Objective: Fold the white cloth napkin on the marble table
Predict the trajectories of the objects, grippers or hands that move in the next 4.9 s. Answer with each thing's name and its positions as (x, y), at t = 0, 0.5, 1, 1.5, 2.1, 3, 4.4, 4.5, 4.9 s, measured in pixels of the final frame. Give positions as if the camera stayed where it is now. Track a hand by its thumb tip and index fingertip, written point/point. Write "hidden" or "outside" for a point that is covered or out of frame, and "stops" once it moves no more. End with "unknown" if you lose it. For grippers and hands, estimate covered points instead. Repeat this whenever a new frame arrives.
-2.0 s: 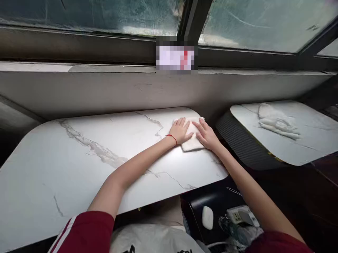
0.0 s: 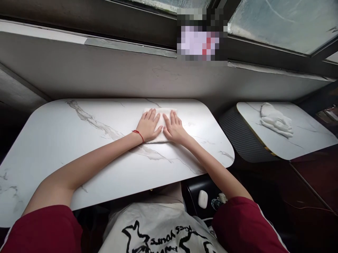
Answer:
folded white cloth napkin: (161, 125) (150, 114) (147, 112) (147, 125) (137, 162) (113, 126) (68, 118) (66, 124) (63, 157)
left hand: (161, 127)/(159, 114) (150, 115)/(147, 104) (148, 114)/(145, 103) (148, 128)/(144, 116) (134, 170)/(131, 153) (106, 128)/(105, 117) (54, 112)/(62, 113) unknown
right hand: (164, 127)/(163, 115) (152, 116)/(152, 104) (151, 114)/(150, 103) (146, 128)/(149, 115) (135, 171)/(134, 150) (108, 134)/(103, 120) (61, 126)/(60, 112) (54, 138)/(53, 120) (56, 179)/(46, 154)

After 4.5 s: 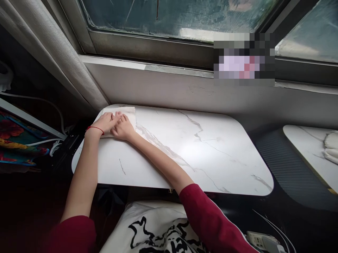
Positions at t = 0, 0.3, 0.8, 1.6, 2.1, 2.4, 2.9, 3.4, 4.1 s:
folded white cloth napkin: (119, 120) (115, 143) (113, 157) (141, 118) (143, 119) (152, 132) (174, 162) (184, 150) (179, 125)
right hand: (111, 128)/(112, 116) (108, 157)/(107, 138) (109, 177)/(102, 157) (135, 132)/(132, 117) (139, 130)/(137, 118) (151, 143)/(147, 131) (167, 169)/(166, 162) (172, 155)/(173, 143) (174, 130)/(171, 122)

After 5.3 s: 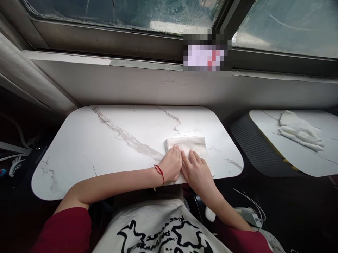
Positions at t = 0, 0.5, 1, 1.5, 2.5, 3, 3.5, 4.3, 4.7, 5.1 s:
folded white cloth napkin: (188, 157) (191, 134) (191, 121) (191, 115) (191, 116) (209, 135) (218, 149) (203, 128) (192, 115) (189, 117)
left hand: (178, 167)/(181, 150) (184, 137)/(184, 127) (186, 125)/(184, 116) (185, 118)/(184, 109) (187, 120)/(186, 111) (201, 139)/(202, 127) (208, 153)/(210, 140) (202, 139)/(200, 125) (187, 124)/(186, 112) (184, 126)/(183, 114)
right hand: (182, 161)/(181, 151) (185, 134)/(185, 127) (186, 122)/(184, 115) (186, 115)/(184, 108) (189, 117)/(186, 110) (205, 135)/(203, 126) (212, 150)/(214, 140) (204, 130)/(198, 122) (189, 117)/(186, 110) (188, 120)/(185, 111)

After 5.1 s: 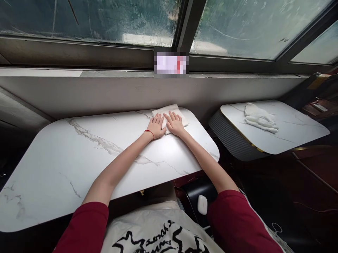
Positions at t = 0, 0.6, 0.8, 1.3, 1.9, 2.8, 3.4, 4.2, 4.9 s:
folded white cloth napkin: (169, 119) (166, 157) (161, 152) (131, 122) (130, 121) (134, 160) (120, 158) (86, 130) (78, 149)
left hand: (165, 128)/(163, 117) (158, 172)/(160, 152) (154, 166)/(154, 148) (124, 129)/(124, 120) (121, 127)/(122, 119) (119, 165)/(127, 152) (103, 173)/(105, 156) (82, 146)/(76, 137) (65, 170)/(66, 159)
right hand: (168, 122)/(165, 114) (161, 167)/(160, 150) (155, 161)/(153, 145) (126, 129)/(126, 119) (123, 129)/(123, 118) (121, 169)/(120, 159) (109, 173)/(108, 154) (85, 140)/(78, 131) (70, 167)/(66, 148)

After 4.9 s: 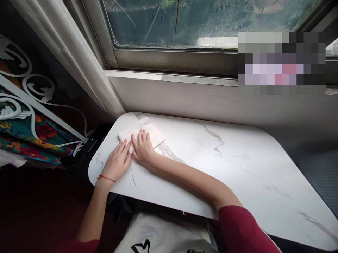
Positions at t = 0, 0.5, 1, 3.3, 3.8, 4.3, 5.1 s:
folded white cloth napkin: (140, 138) (122, 160) (138, 133) (178, 131) (179, 131) (177, 129) (175, 150)
left hand: (131, 153)/(131, 142) (117, 186)/(115, 168) (138, 147)/(131, 137) unknown
right hand: (133, 151)/(133, 134) (116, 180)/(113, 159) (138, 140)/(132, 132) (174, 138)/(173, 127) (175, 138)/(173, 127) (175, 137)/(174, 125) (169, 157)/(169, 139)

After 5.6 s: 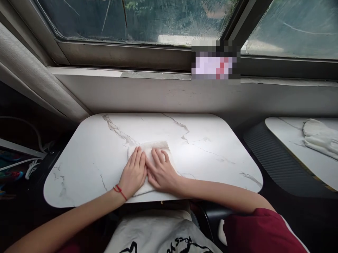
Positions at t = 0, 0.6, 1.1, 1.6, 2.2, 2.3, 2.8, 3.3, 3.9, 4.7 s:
folded white cloth napkin: (150, 166) (166, 127) (168, 125) (170, 128) (191, 168) (191, 168) (190, 150) (187, 129) (189, 123) (198, 136)
left hand: (144, 166)/(144, 152) (165, 126)/(164, 118) (167, 123)/(165, 116) (170, 127)/(167, 117) (190, 169)/(193, 153) (191, 168)/(193, 153) (189, 149)/(190, 138) (188, 127)/(186, 119) (189, 121)/(187, 114) (198, 135)/(197, 125)
right hand: (147, 174)/(143, 156) (166, 131)/(164, 122) (169, 127)/(165, 120) (172, 132)/(168, 123) (191, 177)/(188, 159) (191, 177)/(188, 159) (190, 155)/(187, 144) (189, 132)/(186, 123) (191, 125)/(187, 118) (200, 139)/(197, 131)

